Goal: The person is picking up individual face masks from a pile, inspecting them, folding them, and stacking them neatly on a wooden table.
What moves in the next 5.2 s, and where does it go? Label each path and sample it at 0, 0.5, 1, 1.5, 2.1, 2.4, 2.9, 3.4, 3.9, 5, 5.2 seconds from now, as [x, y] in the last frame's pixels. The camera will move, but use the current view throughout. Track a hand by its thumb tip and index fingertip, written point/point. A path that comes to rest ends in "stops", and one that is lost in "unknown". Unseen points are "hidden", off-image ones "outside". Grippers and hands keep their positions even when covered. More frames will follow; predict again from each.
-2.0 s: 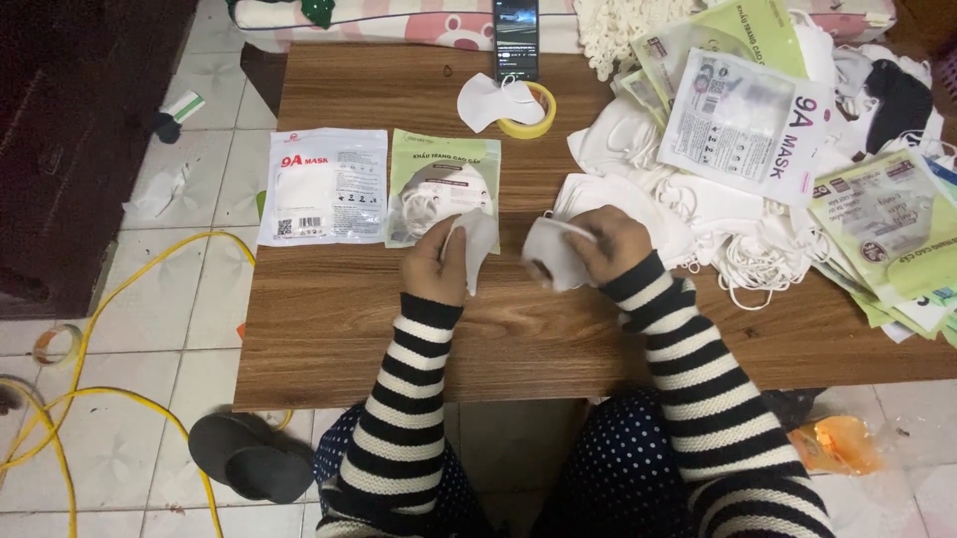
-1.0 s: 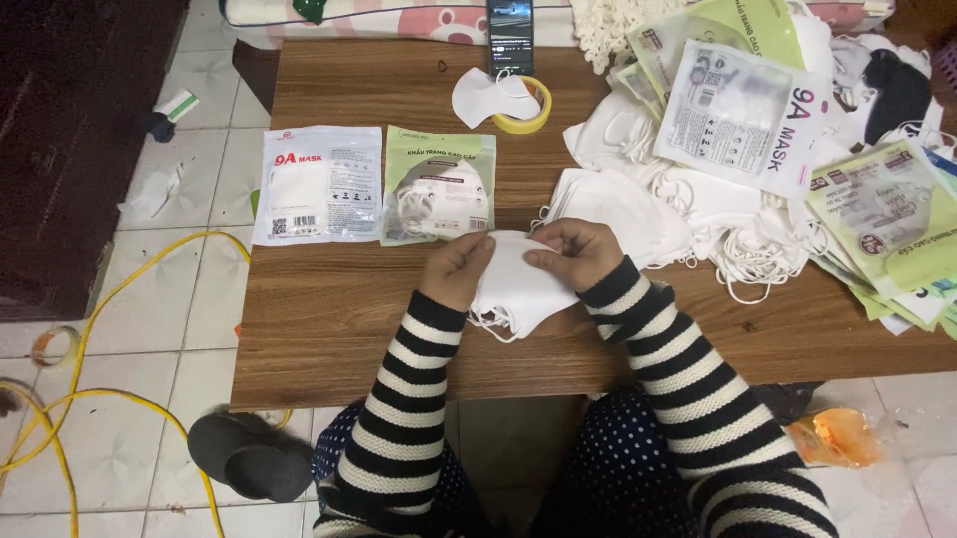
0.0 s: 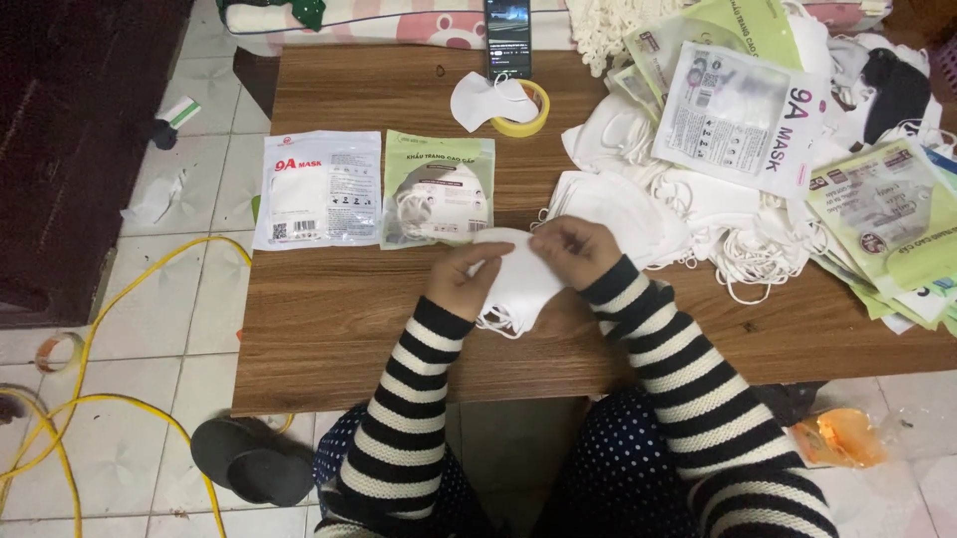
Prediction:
stack of white face masks: [516, 278] [503, 265] [496, 258] [499, 258] [498, 259] [497, 258] [490, 253] [513, 277] [501, 261] stops
white face mask: hidden [588, 222] [577, 231] [584, 226] [583, 222] [576, 228] [538, 283] [522, 278] hidden hidden hidden
left hand: [497, 259]/[510, 243] [483, 247]/[488, 233] [476, 245]/[480, 231] [480, 245]/[482, 232] [480, 246]/[482, 232] [479, 244]/[481, 231] [494, 244]/[480, 234] [506, 251]/[501, 248] [477, 237]/[483, 236] stops
right hand: [528, 243]/[530, 236] [595, 246]/[608, 196] [596, 223]/[598, 205] [619, 236]/[605, 206] [616, 233]/[601, 206] [595, 224]/[596, 214] [536, 255]/[541, 243] [541, 233]/[539, 229] [596, 246]/[607, 205] [611, 239]/[602, 209] [597, 224]/[594, 211]

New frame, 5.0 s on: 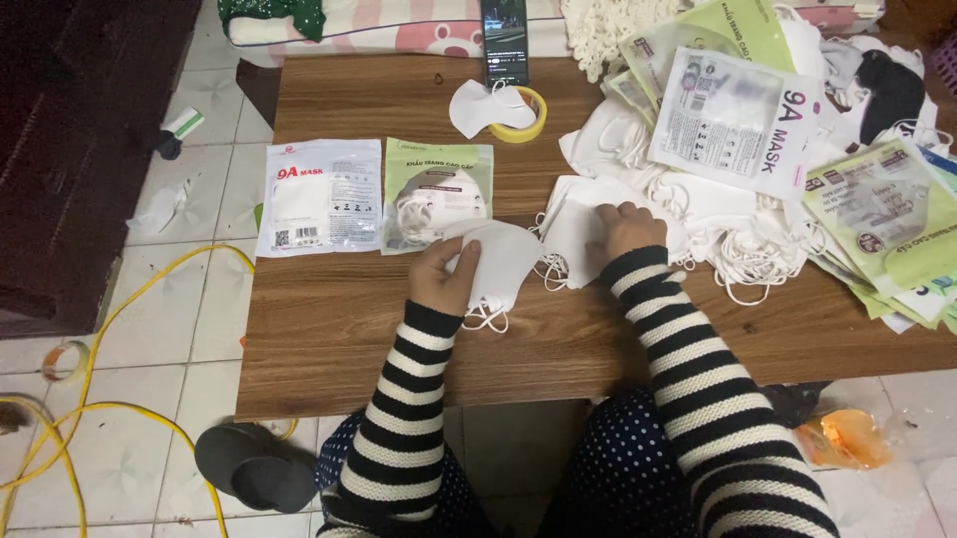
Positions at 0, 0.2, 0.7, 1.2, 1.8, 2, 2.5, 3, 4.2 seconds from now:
stack of white face masks: [501, 263] [499, 262] [496, 268] [513, 279] [505, 268] stops
white face mask: [579, 227] [573, 238] [527, 274] [525, 282] hidden hidden hidden hidden hidden
right hand: [610, 243]/[600, 213] [595, 227]/[593, 215] [544, 252]/[541, 245] [528, 262]/[529, 257] [589, 235]/[598, 205] [592, 247]/[600, 205] [605, 246]/[596, 209] [609, 242]/[600, 210] [594, 233]/[593, 205]

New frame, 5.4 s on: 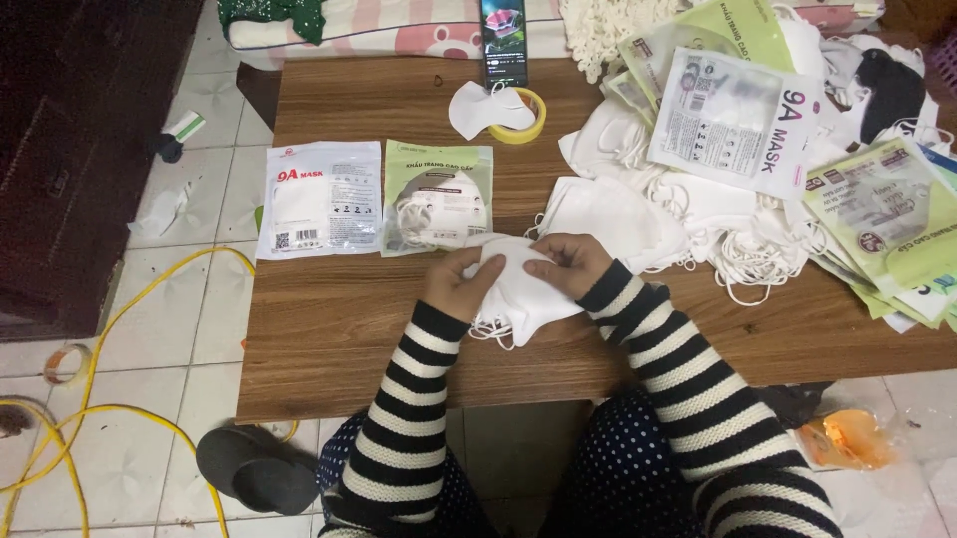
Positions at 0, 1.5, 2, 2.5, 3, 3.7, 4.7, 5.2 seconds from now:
stack of white face masks: [511, 285] [480, 260] [504, 279] [508, 277] [501, 273] [495, 270] [511, 282] [508, 281]
white face mask: [598, 217] [564, 237] [528, 283] [512, 279] hidden hidden hidden hidden
white face mask: hidden hidden hidden [586, 216] [586, 216] [569, 229] [521, 282] [514, 281]
left hand: [512, 258]/[507, 254] [463, 242]/[463, 235] [495, 251]/[491, 246] [485, 250]/[481, 240] [483, 248]/[479, 239] [473, 245]/[472, 238] [495, 249]/[495, 246] [480, 242]/[487, 242]
right hand: [523, 264]/[522, 260] [586, 217]/[585, 212] [530, 255]/[530, 243] [550, 241]/[550, 236] [603, 251]/[606, 205] [595, 215]/[598, 207] [537, 250]/[536, 245] [533, 247]/[538, 240]

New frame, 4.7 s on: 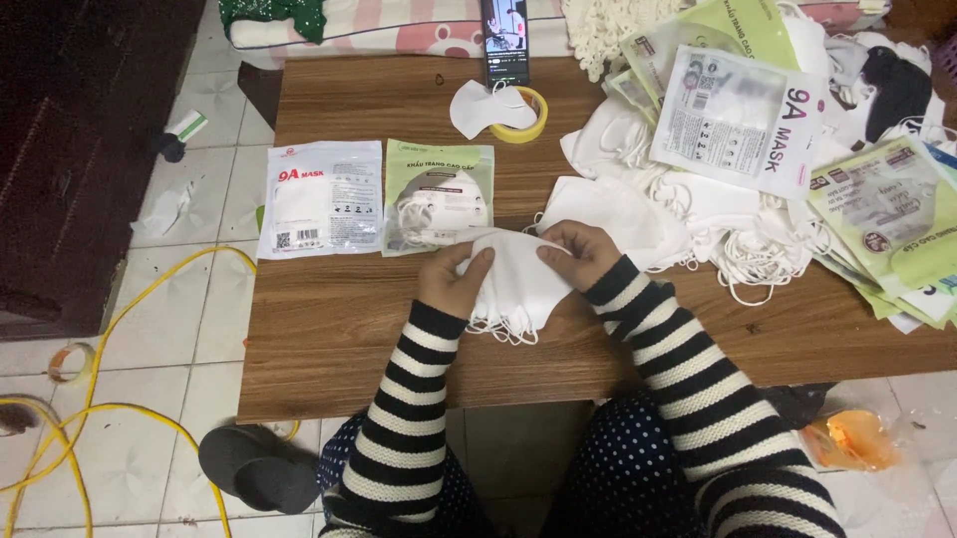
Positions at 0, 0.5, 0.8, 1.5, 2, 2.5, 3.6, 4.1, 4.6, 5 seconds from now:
stack of white face masks: [513, 281] [510, 280] [511, 281] [507, 275] [504, 274] [489, 268] [513, 286] [509, 285] [499, 276] [508, 260]
white face mask: hidden hidden [588, 217] [588, 217] [568, 228] [552, 228] [523, 282] [514, 283] hidden hidden
left hand: [497, 248]/[497, 245] [482, 241]/[489, 240] [512, 254]/[501, 247] [484, 251]/[481, 242] [479, 250]/[478, 241] [467, 247]/[465, 238] [491, 239]/[495, 245] [482, 250]/[485, 247] [464, 246]/[462, 236] [458, 228]/[473, 232]
right hand: [539, 249]/[538, 244] [535, 246]/[540, 239] [533, 248]/[536, 243] [588, 246]/[602, 206] [593, 230]/[589, 215] [578, 213]/[581, 205] [530, 257]/[530, 250] [529, 257]/[527, 249] [512, 281]/[499, 232] [515, 284]/[518, 262]

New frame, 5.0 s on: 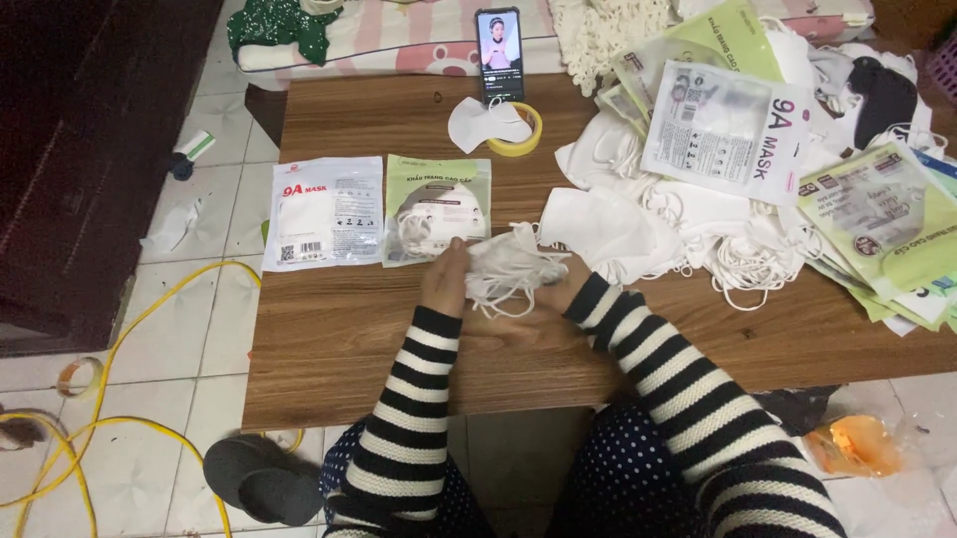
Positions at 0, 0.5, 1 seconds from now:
stack of white face masks: [507, 269] [503, 290] [496, 291]
left hand: [457, 238]/[473, 242] [456, 237]/[486, 268] [441, 230]/[465, 240]
right hand: [514, 292]/[518, 271] [516, 299]/[517, 277] [489, 308]/[497, 276]

